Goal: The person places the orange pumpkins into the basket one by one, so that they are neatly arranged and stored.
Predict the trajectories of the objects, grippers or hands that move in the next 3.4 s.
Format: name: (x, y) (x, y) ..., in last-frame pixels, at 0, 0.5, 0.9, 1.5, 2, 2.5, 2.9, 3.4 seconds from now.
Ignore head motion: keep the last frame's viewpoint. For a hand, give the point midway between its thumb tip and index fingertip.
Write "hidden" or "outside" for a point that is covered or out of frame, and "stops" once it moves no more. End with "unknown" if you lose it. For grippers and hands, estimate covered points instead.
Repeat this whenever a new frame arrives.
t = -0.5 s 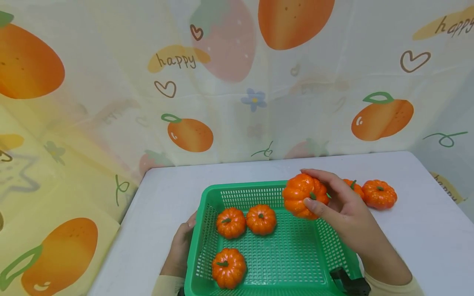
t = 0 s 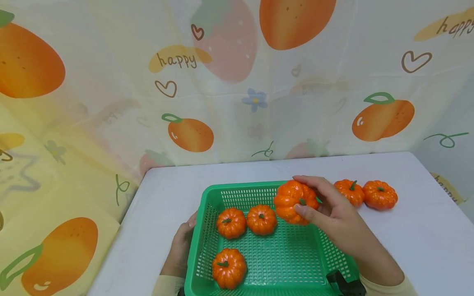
small orange pumpkin: (295, 202) (284, 212) (265, 217) (257, 235) (260, 254) (264, 268) stops
left hand: (201, 208) (309, 147) (308, 147) (308, 149) (305, 154) (302, 156) (308, 153) (305, 156)
right hand: (290, 193) (275, 203) (253, 209) (243, 227) (244, 249) (250, 263) (252, 266) (252, 266)

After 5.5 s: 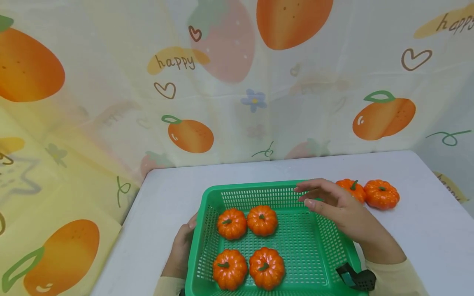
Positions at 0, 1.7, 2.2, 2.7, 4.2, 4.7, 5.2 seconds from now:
left hand: (202, 209) (202, 210) (202, 210) (306, 155) (200, 209) (201, 209) unknown
right hand: (298, 196) (371, 168) (378, 165) (380, 172) (375, 180) unknown

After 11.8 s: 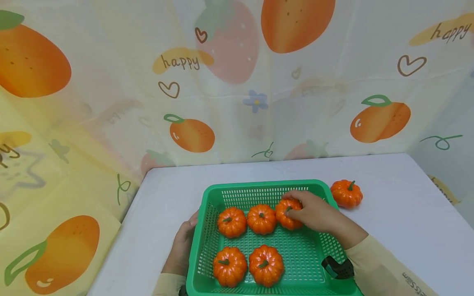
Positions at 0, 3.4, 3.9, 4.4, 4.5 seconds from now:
right hand: (278, 205) (307, 187) (341, 173) (355, 168) (355, 169)

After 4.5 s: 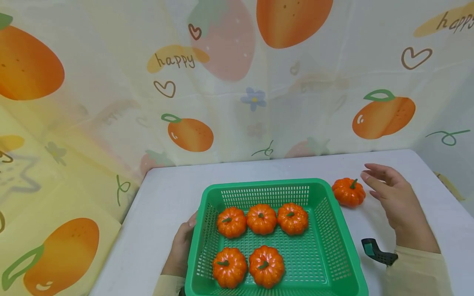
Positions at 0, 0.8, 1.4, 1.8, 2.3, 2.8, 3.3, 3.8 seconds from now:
small orange pumpkin: (349, 192) (348, 192) (348, 192) (348, 193) (349, 193) (351, 189) (353, 187) (354, 184)
right hand: (358, 167) (346, 179) (345, 181) (345, 181) (347, 181) (349, 177) (350, 175) (350, 173)

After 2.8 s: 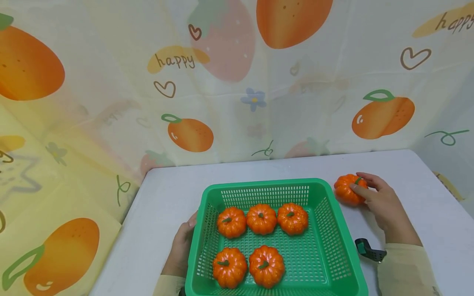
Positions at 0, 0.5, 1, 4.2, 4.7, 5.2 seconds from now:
small orange pumpkin: (350, 189) (352, 186) (353, 184) (318, 210) (309, 227) (302, 243)
left hand: (303, 155) (307, 152) (305, 153) (310, 148) unknown
right hand: (349, 177) (350, 175) (350, 173) (312, 202) (300, 219) (290, 233)

